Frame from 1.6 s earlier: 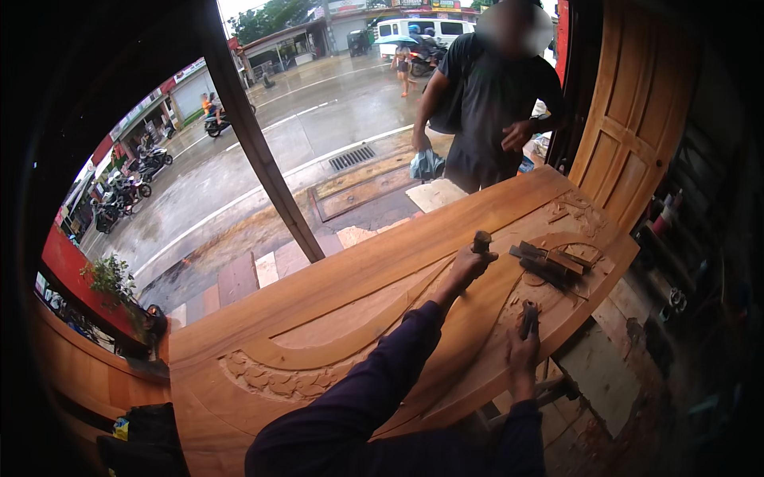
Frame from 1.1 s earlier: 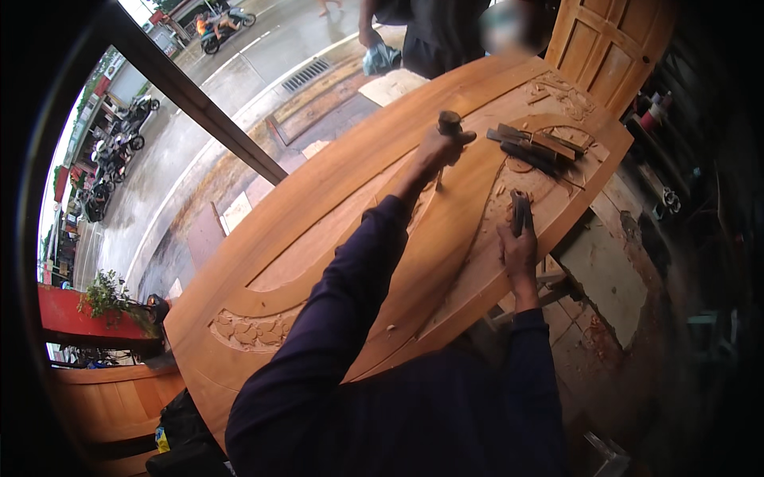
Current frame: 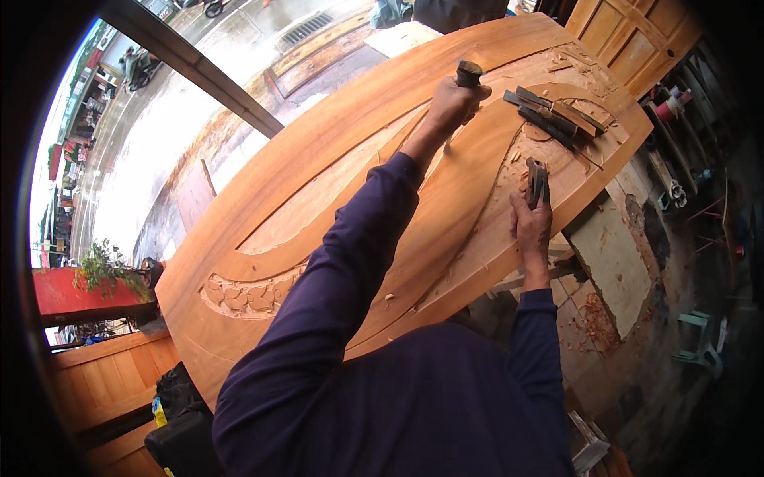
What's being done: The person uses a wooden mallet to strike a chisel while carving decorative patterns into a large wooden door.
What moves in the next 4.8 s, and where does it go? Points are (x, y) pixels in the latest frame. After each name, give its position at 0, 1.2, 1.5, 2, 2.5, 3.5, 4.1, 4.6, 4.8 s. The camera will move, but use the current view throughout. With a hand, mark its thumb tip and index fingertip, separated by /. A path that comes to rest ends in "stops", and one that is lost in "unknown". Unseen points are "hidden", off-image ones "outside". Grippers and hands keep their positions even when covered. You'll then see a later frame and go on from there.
wood carving chisel: (462, 95) (457, 106) (463, 102) (459, 100) (462, 105) (457, 108) (449, 105) (456, 116) (452, 119)
claw hammer: (536, 184) (489, 73) (510, 99) (594, 112) (611, 61) (559, 97) (576, 86) (468, 88) (465, 92)
left hand: (489, 90)/(476, 100) (482, 101)/(473, 113) (489, 102)/(478, 109) (483, 100)/(470, 108) (486, 104)/(477, 112) (484, 104)/(470, 111) (473, 101)/(464, 112) (487, 106)/(476, 112) (481, 109)/(473, 114)
right hand: (515, 194)/(534, 170) (506, 92)/(486, 43) (518, 115)/(516, 66) (571, 128)/(597, 83) (552, 56)/(574, 33) (552, 116)/(568, 63) (566, 102)/(583, 51) (518, 100)/(499, 61) (509, 115)/(474, 73)

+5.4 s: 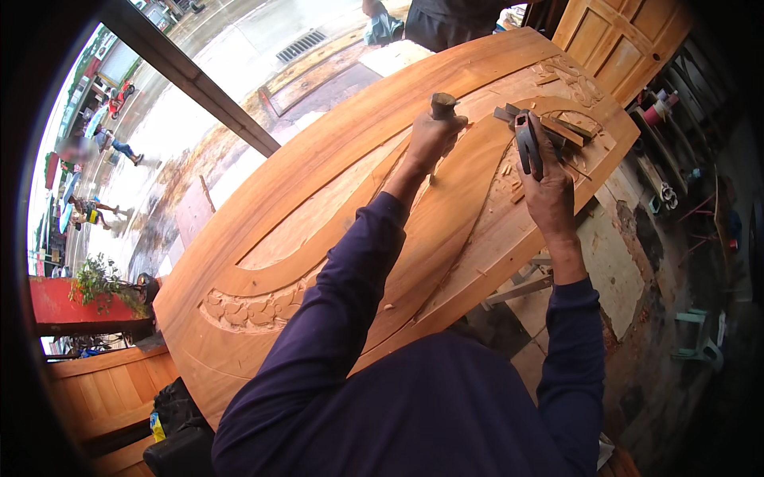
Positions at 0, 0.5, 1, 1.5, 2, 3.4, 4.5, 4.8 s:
wood carving chisel: (441, 124) (443, 126) (466, 121) (460, 124) (461, 123) (460, 122) (433, 124) (444, 126)
claw hammer: (528, 144) (531, 183) (529, 192) (524, 192) (524, 192) (527, 194) (522, 192) (557, 159)
left hand: (467, 121)/(455, 129) (470, 121)/(458, 132) (482, 124)/(473, 132) (476, 126)/(463, 136) (478, 127)/(465, 136) (477, 130)/(462, 137) (459, 118)/(447, 127) (471, 126)/(455, 134)
right hand: (526, 161)/(537, 117) (513, 196)/(532, 163) (514, 207)/(535, 177) (507, 210)/(526, 179) (508, 206)/(527, 175) (513, 207)/(527, 177) (503, 208)/(522, 178) (532, 169)/(561, 135)

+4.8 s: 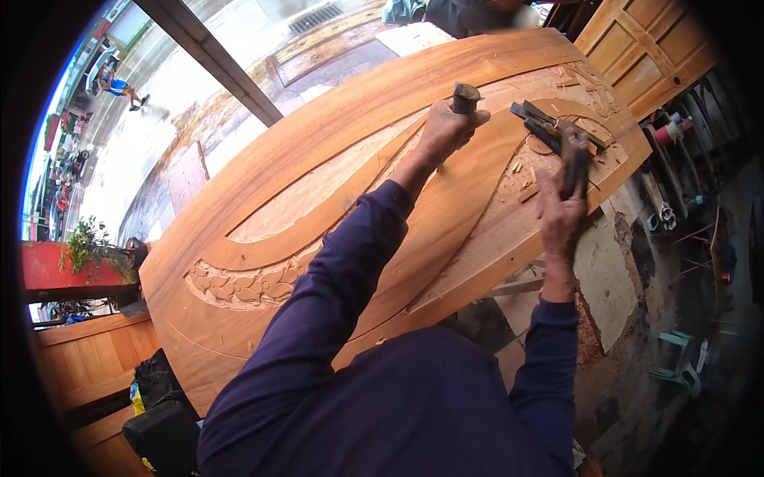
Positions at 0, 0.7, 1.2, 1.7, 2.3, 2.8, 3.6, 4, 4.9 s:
wood carving chisel: (461, 113) (460, 116) (455, 113) (453, 116) (456, 116) (460, 119) (466, 112) (456, 119) (451, 127)
claw hammer: (574, 165) (497, 111) (574, 122) (624, 90) (682, 59) (642, 94) (560, 151) (600, 135) (517, 87)
left hand: (489, 117)/(471, 123) (486, 118)/(475, 126) (481, 112)/(467, 121) (481, 116)/(467, 124) (481, 119)/(465, 129) (486, 122)/(478, 131) (493, 121)/(474, 122) (481, 127)/(464, 130) (474, 134)/(465, 137)
right hand: (548, 170)/(581, 141) (512, 127)/(501, 80) (565, 139)/(586, 94) (591, 103)/(628, 67) (619, 44)/(642, 53) (579, 84)/(606, 70) (544, 165)/(569, 122) (566, 152)/(579, 136) (503, 117)/(503, 68)

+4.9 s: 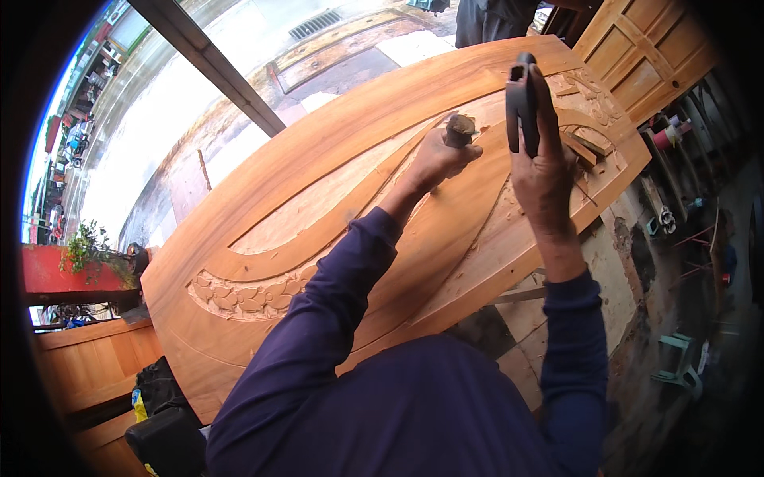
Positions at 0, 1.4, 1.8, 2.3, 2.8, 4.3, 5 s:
wood carving chisel: (455, 142) (432, 158) (428, 163) (362, 185) (364, 169) (428, 132) (425, 142)
claw hammer: (522, 105) (540, 220) (539, 218) (543, 217) (544, 217) (541, 214) (447, 105)
left hand: (478, 149)/(469, 152) (462, 158)/(444, 165) (456, 161)/(438, 167) (364, 169)/(377, 171) (352, 148)/(376, 138) (450, 115)/(447, 128) (444, 127)/(446, 133)
right hand: (507, 134)/(508, 86) (518, 227)/(547, 204) (519, 224)/(549, 200) (520, 229)/(549, 203) (521, 231)/(550, 204) (520, 227)/(544, 203) (473, 125)/(445, 76)

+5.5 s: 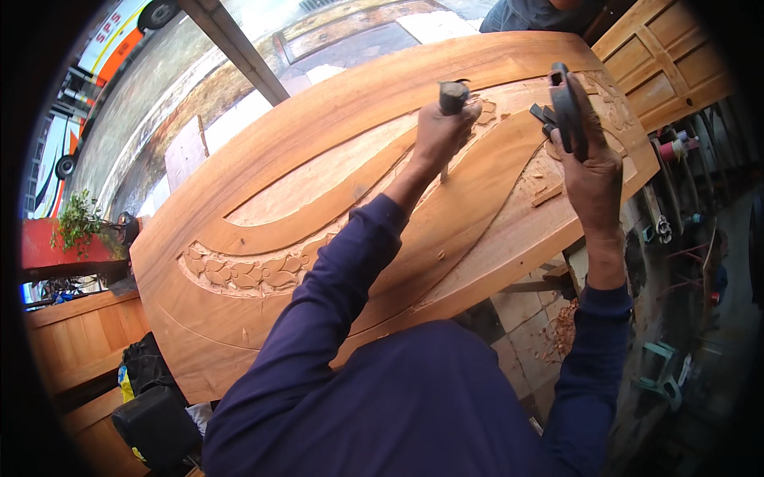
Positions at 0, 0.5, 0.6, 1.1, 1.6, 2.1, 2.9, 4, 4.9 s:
wood carving chisel: (450, 117) (438, 128) (443, 127) (438, 132) (435, 137) (431, 137) (425, 140) (437, 135) (439, 140)
claw hammer: (567, 112) (720, 92) hidden (476, 121) (546, 205) stops
left hand: (479, 105)/(466, 121) (469, 115)/(455, 129) (472, 117)/(459, 131) (465, 123)/(452, 131) (461, 123)/(446, 135) (459, 127)/(442, 139) (450, 132)/(435, 141) (466, 127)/(452, 141) (472, 138)/(451, 145)
right hand: (561, 132)/(575, 80) (650, 56)/(647, 38) (601, 60)/(595, 41) (506, 146)/(488, 99) (524, 211)/(556, 191) (525, 211)/(552, 195) (516, 217)/(545, 196) (520, 213)/(545, 194) (522, 213)/(547, 190)

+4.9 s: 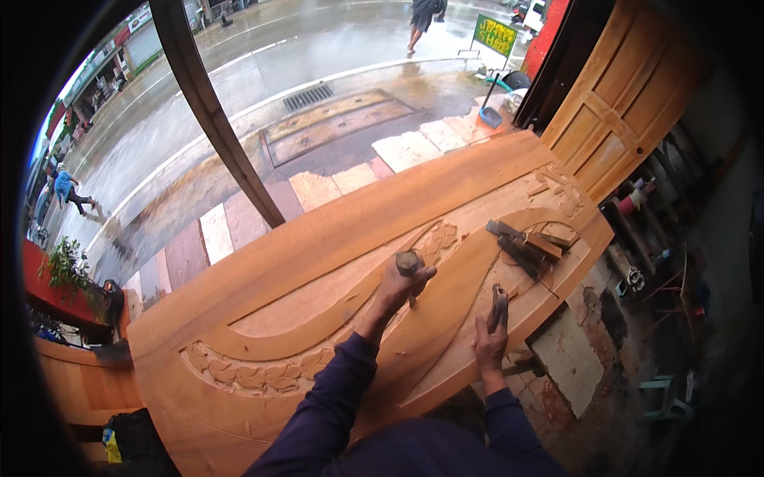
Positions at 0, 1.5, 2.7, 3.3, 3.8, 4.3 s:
wood carving chisel: (408, 273) (410, 275) (406, 279) (408, 283) (405, 278) (395, 286)
claw hammer: (498, 309) (561, 230) hidden (449, 282) (569, 275) (647, 287)
left hand: (434, 269)/(418, 276) (433, 271)/(423, 278) (429, 278)/(418, 284) (432, 287)/(422, 291) (431, 274)/(418, 281) (421, 282)/(408, 291)
right hand: (482, 319)/(502, 295) (499, 242)/(498, 225) (597, 184)/(669, 149) (459, 295)/(452, 259) (525, 294)/(550, 271) (615, 201)/(616, 207)

